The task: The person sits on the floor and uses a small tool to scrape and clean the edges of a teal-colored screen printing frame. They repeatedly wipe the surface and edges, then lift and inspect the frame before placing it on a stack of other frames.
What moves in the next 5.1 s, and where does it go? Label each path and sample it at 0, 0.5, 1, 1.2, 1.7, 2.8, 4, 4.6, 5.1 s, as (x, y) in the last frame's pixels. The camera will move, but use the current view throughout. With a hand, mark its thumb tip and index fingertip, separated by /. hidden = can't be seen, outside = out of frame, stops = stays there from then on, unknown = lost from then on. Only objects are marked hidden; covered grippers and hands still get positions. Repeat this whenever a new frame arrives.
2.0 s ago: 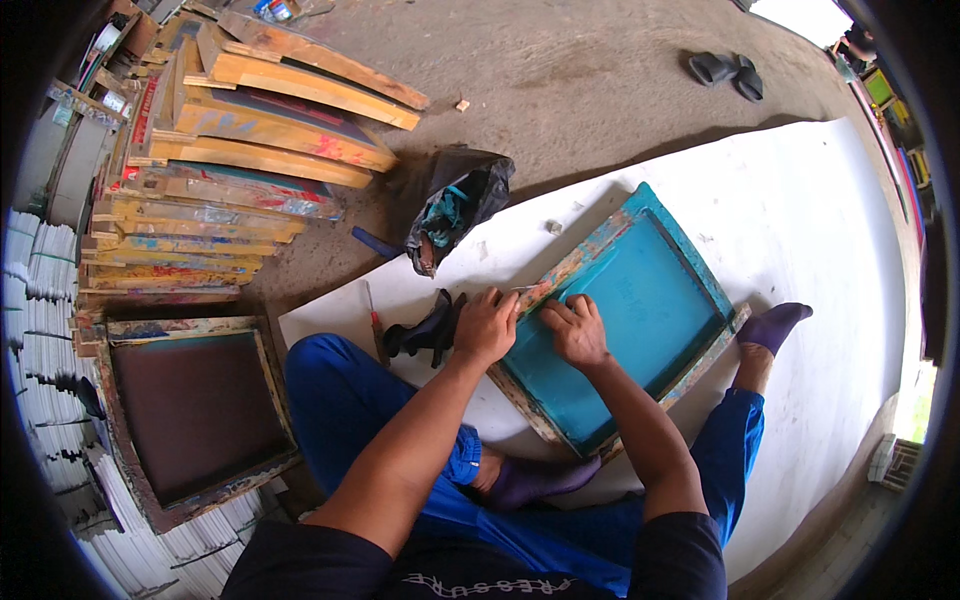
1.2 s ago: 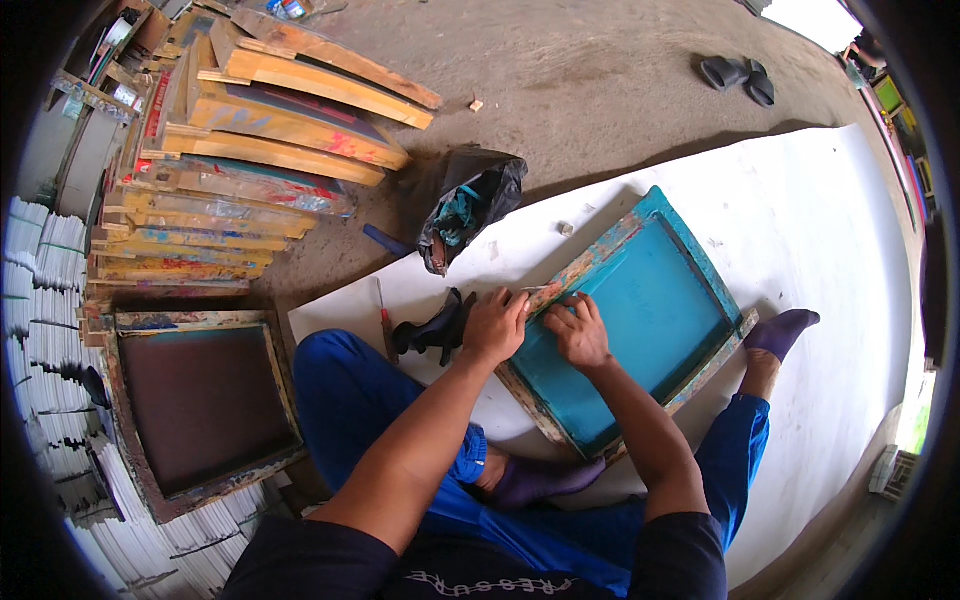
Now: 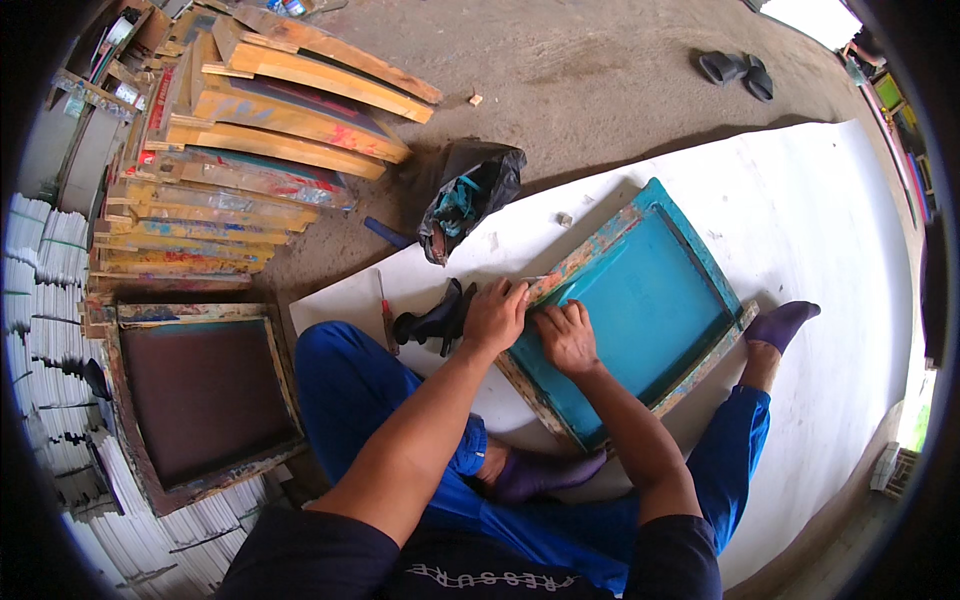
strip of teal-stained tape: (567, 291) (567, 291) (567, 291) (567, 291) (567, 291) (550, 309) (565, 310) (614, 295) (603, 280)
left hand: (525, 295)/(522, 284) (526, 295)/(523, 285) (527, 294)/(523, 285) (526, 293)/(521, 285) (525, 293)/(521, 284) (524, 290)/(521, 285) (539, 302)/(527, 284) (537, 298)/(526, 281) (552, 275)/(539, 260)
right hand: (544, 329)/(537, 315) (547, 328)/(541, 315) (539, 329)/(535, 322) (538, 329)/(536, 320) (533, 338)/(528, 324) (535, 338)/(532, 326) (574, 312)/(582, 321) (631, 314)/(638, 322) (601, 288)/(617, 282)

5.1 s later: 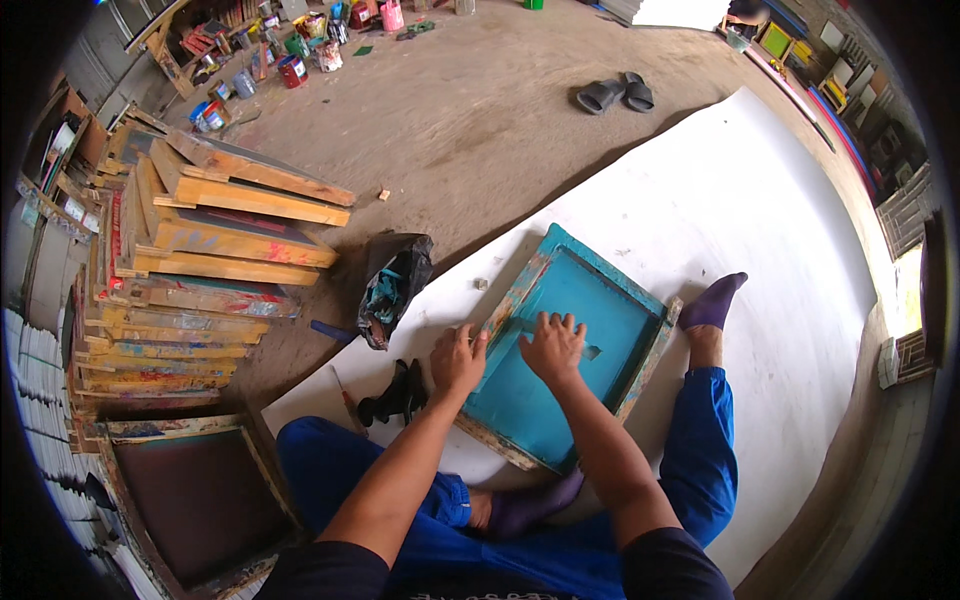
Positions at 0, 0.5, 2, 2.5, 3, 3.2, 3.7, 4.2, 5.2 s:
strip of teal-stained tape: (525, 325) (572, 362) (437, 349) (404, 302) (363, 293) (369, 300) (388, 292) hidden hidden
left hand: (484, 334)/(470, 325) (508, 315)/(492, 304) (430, 348)/(447, 352) (384, 320)/(386, 312) (375, 319)/(367, 308) (365, 318)/(357, 308) (380, 332)/(386, 321) (482, 357)/(464, 342) (476, 364)/(460, 352)
right hand: (532, 333)/(544, 323) (520, 321)/(526, 328) (443, 357)/(450, 329) (416, 309)/(417, 299) (379, 310)/(374, 292) (382, 315)/(382, 303) (416, 322)/(413, 308) (531, 326)/(525, 316) (514, 325)/(517, 326)

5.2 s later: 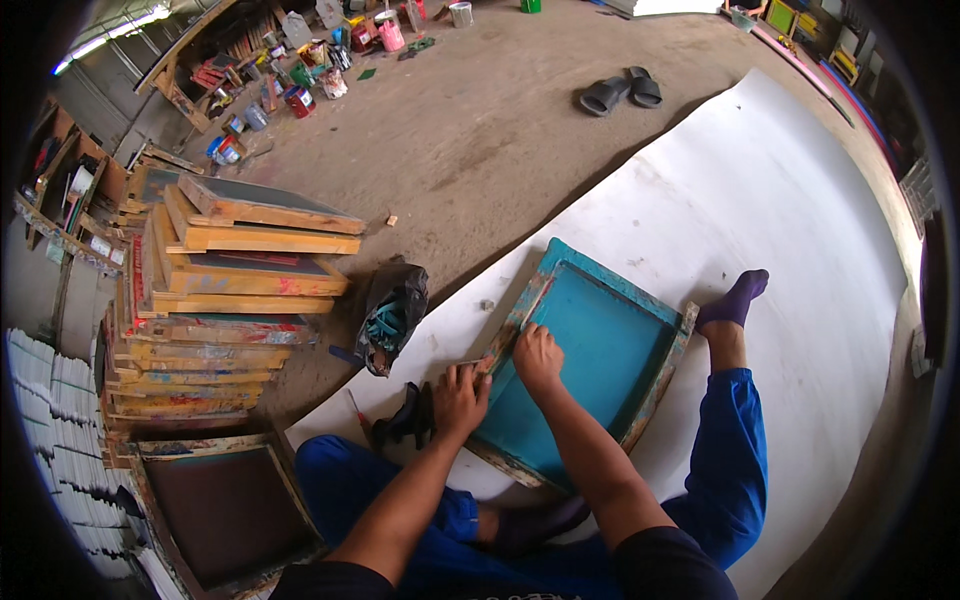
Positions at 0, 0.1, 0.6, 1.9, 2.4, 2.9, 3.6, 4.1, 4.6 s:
teal screen printing frame: (573, 366) (573, 366) (571, 362) (564, 363) (564, 363) (564, 363) (571, 364) (576, 333) (587, 269)
left hand: (488, 380)/(472, 367) (489, 379)/(473, 367) (486, 372)/(478, 361) (444, 349)/(450, 358) (394, 339)/(412, 338) (387, 345)/(400, 336) (495, 353)/(482, 334) (473, 334)/(458, 308) (466, 303)/(434, 269)
right hand: (526, 339)/(530, 339) (526, 338)/(530, 337) (532, 352)/(532, 328) (446, 358)/(451, 351) (411, 335)/(411, 329) (404, 340)/(403, 318) (629, 395)/(650, 395) (648, 358)/(674, 347) (671, 326)/(716, 311)

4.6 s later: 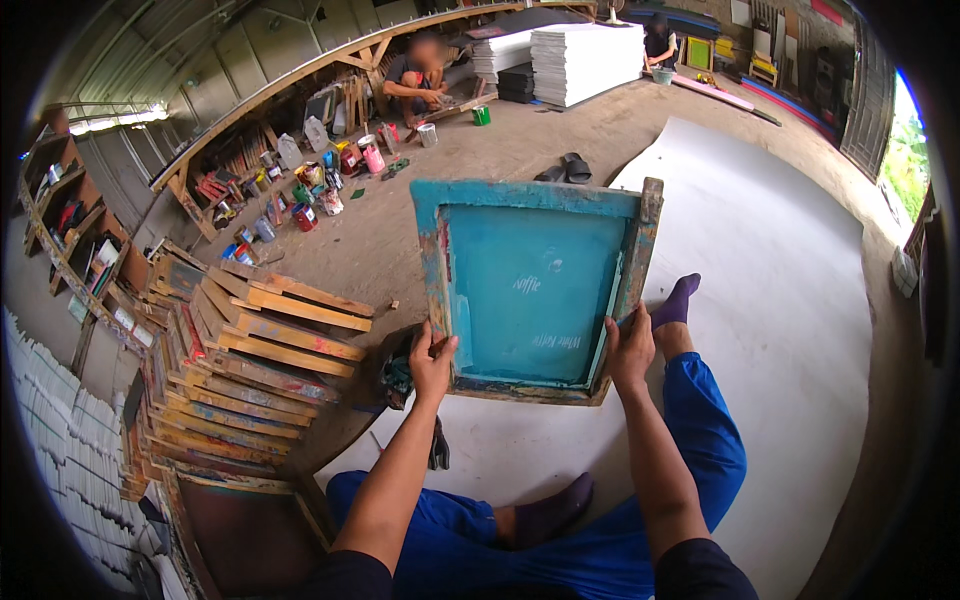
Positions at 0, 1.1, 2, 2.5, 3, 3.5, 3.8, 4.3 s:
teal screen printing frame: (531, 294) (520, 316) stops
left hand: (457, 341)/(432, 323) (440, 313)/(431, 313) stops
right hand: (608, 324)/(638, 301) (595, 374)/(615, 350) (546, 358)/(582, 326) (509, 353)/(543, 323) (484, 363)/(468, 334) (485, 339)/(475, 307) (536, 330)/(577, 307) (580, 339)/(613, 319)

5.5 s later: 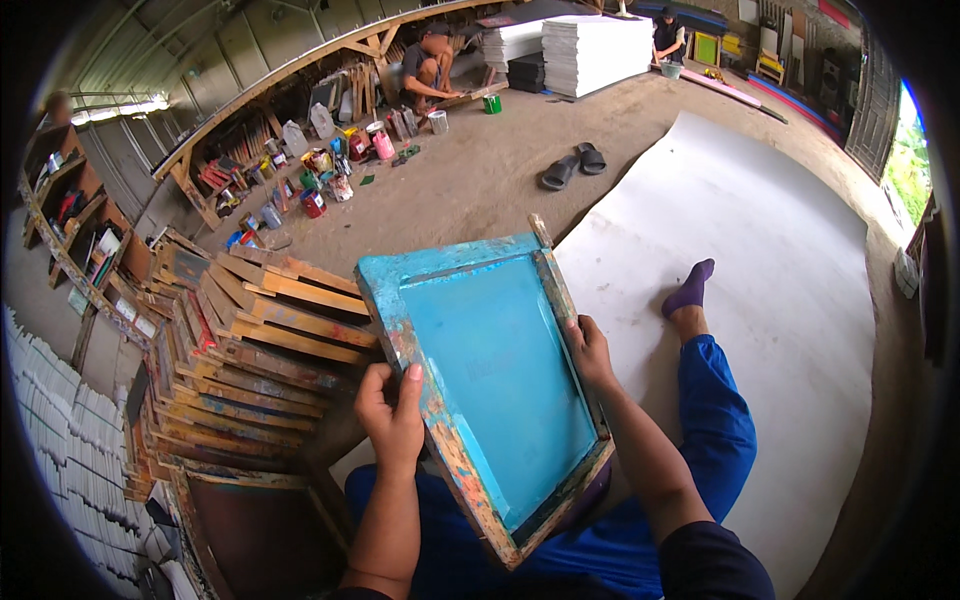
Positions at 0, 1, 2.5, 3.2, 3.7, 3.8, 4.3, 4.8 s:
teal screen printing frame: (492, 382) (508, 367) (514, 326) stops
left hand: (417, 367)/(407, 379) (408, 343)/(408, 335) (406, 356)/(406, 337) (418, 342)/(420, 335) (422, 346)/(423, 335) (423, 346)/(423, 334) (421, 348)/(421, 342) (427, 361)/(419, 355)
right hand: (569, 320)/(573, 323) (604, 320)/(613, 318) (611, 326)/(631, 299) (547, 353)/(561, 319) (480, 390)/(467, 358) (485, 389)/(473, 357) (580, 347)/(607, 324) (596, 321)/(611, 304)

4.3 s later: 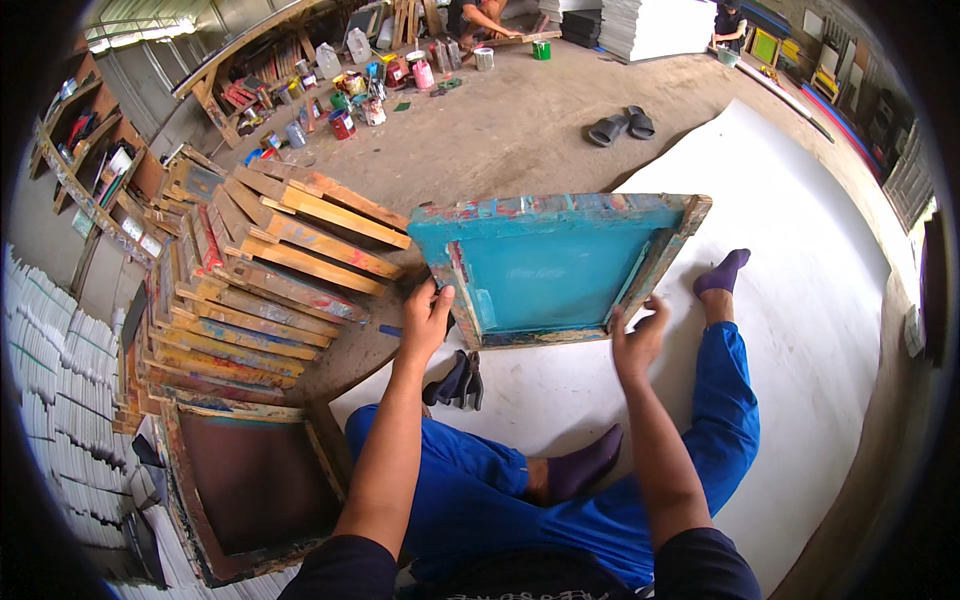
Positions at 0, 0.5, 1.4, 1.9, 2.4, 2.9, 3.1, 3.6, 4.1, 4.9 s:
teal screen printing frame: (550, 273) (549, 275) (259, 346) (233, 416) (232, 430) (228, 430) (226, 430) (221, 436) (240, 435) (333, 411)
left hand: (452, 286)/(451, 279) (457, 301)/(448, 292) (230, 450)/(221, 444) (243, 510)/(235, 506) (237, 541)/(244, 505) (227, 535)/(238, 500) (227, 532)/(236, 503) (232, 540)/(233, 513) (274, 537)/(261, 523) (384, 511)/(332, 501)
right hand: (614, 311)/(645, 293) (634, 287)/(652, 273) (358, 266)/(366, 224) (299, 321)/(291, 285) (288, 325)/(281, 288) (287, 326)/(279, 290) (284, 327)/(277, 292) (282, 335)/(272, 297) (290, 354)/(277, 310) (343, 372)/(333, 333)

